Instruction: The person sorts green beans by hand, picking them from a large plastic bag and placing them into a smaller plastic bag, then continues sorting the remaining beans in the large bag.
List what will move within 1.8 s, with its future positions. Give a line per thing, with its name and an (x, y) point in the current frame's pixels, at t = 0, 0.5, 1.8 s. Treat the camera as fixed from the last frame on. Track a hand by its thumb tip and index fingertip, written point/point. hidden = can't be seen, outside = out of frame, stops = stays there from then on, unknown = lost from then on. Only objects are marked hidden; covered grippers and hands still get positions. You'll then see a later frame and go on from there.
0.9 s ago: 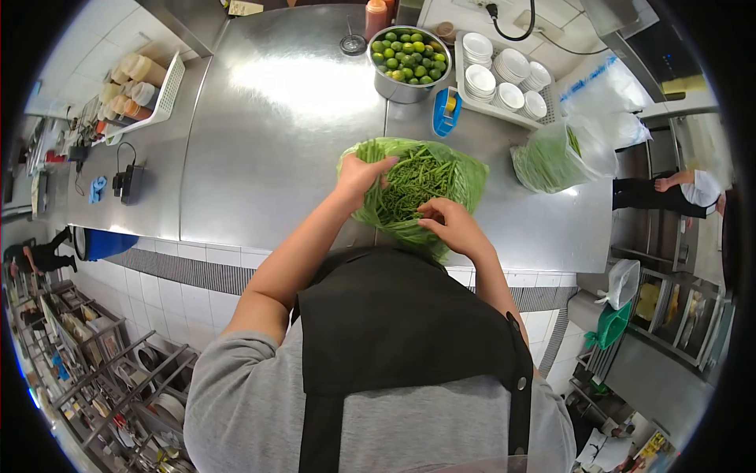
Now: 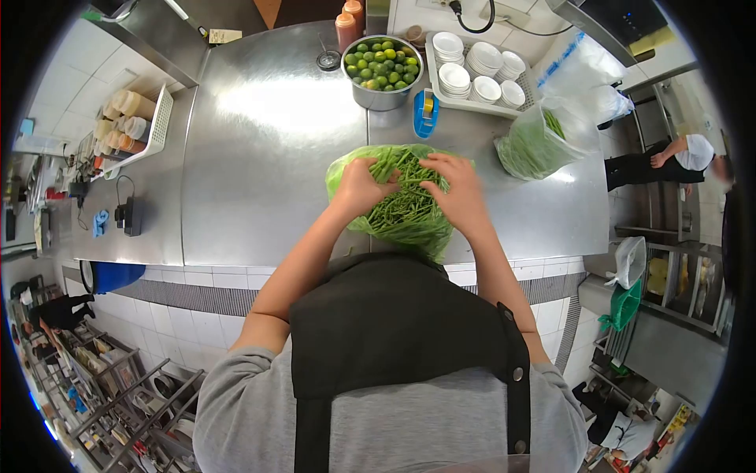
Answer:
bunch of green beans: (380, 173) (372, 162) (353, 156)
left hand: (395, 188)/(391, 174) (406, 164)/(403, 155) (381, 144)/(370, 144)
right hand: (427, 179)/(430, 165) (416, 179)/(414, 181) (414, 193)/(424, 201)

